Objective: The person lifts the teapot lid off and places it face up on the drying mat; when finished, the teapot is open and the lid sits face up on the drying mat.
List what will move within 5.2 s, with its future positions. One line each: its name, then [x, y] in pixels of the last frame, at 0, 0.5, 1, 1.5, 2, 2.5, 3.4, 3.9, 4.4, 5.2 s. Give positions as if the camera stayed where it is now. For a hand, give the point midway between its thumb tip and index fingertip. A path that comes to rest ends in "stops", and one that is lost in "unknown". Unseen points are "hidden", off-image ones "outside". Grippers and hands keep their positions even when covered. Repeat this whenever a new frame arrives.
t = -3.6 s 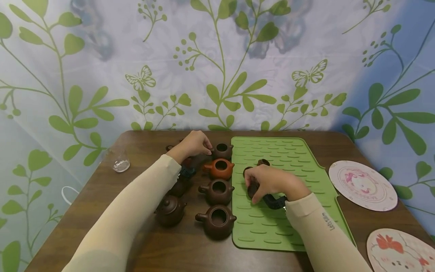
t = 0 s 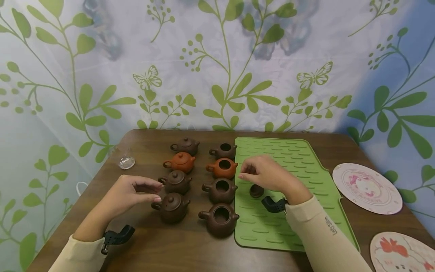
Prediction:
wide brown teapot lid: [172, 202] [172, 202] [172, 202] [168, 202] [168, 202] [168, 203] [168, 203] [168, 201] [175, 195] [242, 187]
left hand: [163, 194] [162, 200] [162, 203] stops
right hand: [243, 178] [225, 181] [175, 200] [172, 207] [171, 207] [170, 207] [171, 208] [166, 203] [177, 196] [245, 189]

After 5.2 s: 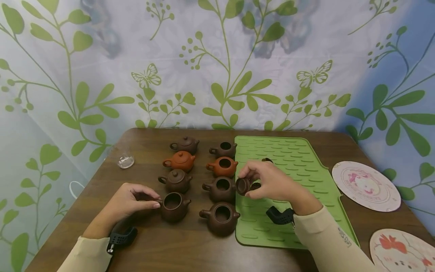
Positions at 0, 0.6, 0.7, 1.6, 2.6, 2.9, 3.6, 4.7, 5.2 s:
wide brown teapot lid: [243, 186] [249, 203] [248, 205] [247, 210] stops
left hand: [161, 203] [161, 203] [161, 203] [161, 203] [161, 203] [161, 198] [165, 176] stops
right hand: [246, 188] [253, 206] [252, 207] [250, 208] [247, 202] [244, 202] [227, 194] [173, 175] [173, 176]

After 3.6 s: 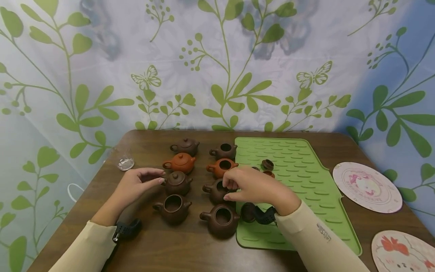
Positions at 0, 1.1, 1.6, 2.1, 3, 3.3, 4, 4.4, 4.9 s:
dark brown teapot lid: [176, 178] [174, 177] [173, 178] [173, 178] [173, 178] [175, 177] [193, 167] [213, 159] [250, 161]
right hand: [227, 196] [174, 177] [173, 178] [174, 179] [174, 178] [176, 175] [192, 164] [213, 154] [245, 162]

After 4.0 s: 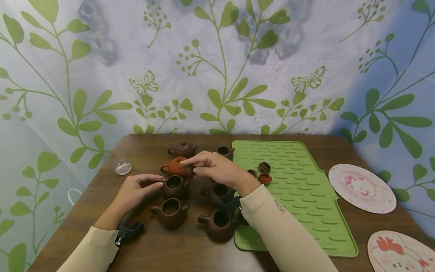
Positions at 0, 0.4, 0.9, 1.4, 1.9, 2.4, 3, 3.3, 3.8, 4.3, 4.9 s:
dark brown teapot lid: [191, 170] [211, 162] [247, 163] [265, 166] [278, 171] [279, 186] [275, 194] stops
right hand: [190, 167] [211, 157] [242, 164] [262, 168] [275, 174] [277, 191] [274, 196] [272, 188] [272, 183] [272, 181] [268, 175]

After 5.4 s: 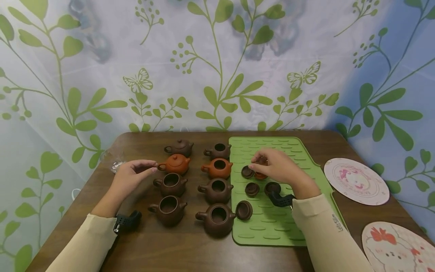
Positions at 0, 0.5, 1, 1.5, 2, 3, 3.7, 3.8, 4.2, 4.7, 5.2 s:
orange clay teapot lid: [176, 159] [176, 159] [176, 159] [174, 159] [174, 160] [186, 153] [223, 144] [229, 142] [253, 139] [270, 149] [276, 157]
left hand: [159, 168] [167, 161] stops
right hand: [254, 166] [217, 161] [182, 155] [175, 159] [175, 158] [188, 150] [227, 140] [233, 136] [257, 132] [268, 147] [275, 157]

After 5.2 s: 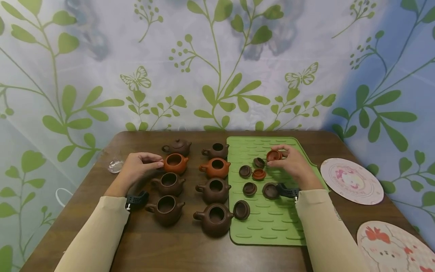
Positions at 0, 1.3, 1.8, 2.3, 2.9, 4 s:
orange clay teapot lid: [274, 156] [274, 164] stops
left hand: [165, 162] [165, 162] [165, 162] [165, 162] [162, 146] [167, 146]
right hand: [273, 156] [274, 162] [276, 160] [273, 154] [238, 151] [177, 141]

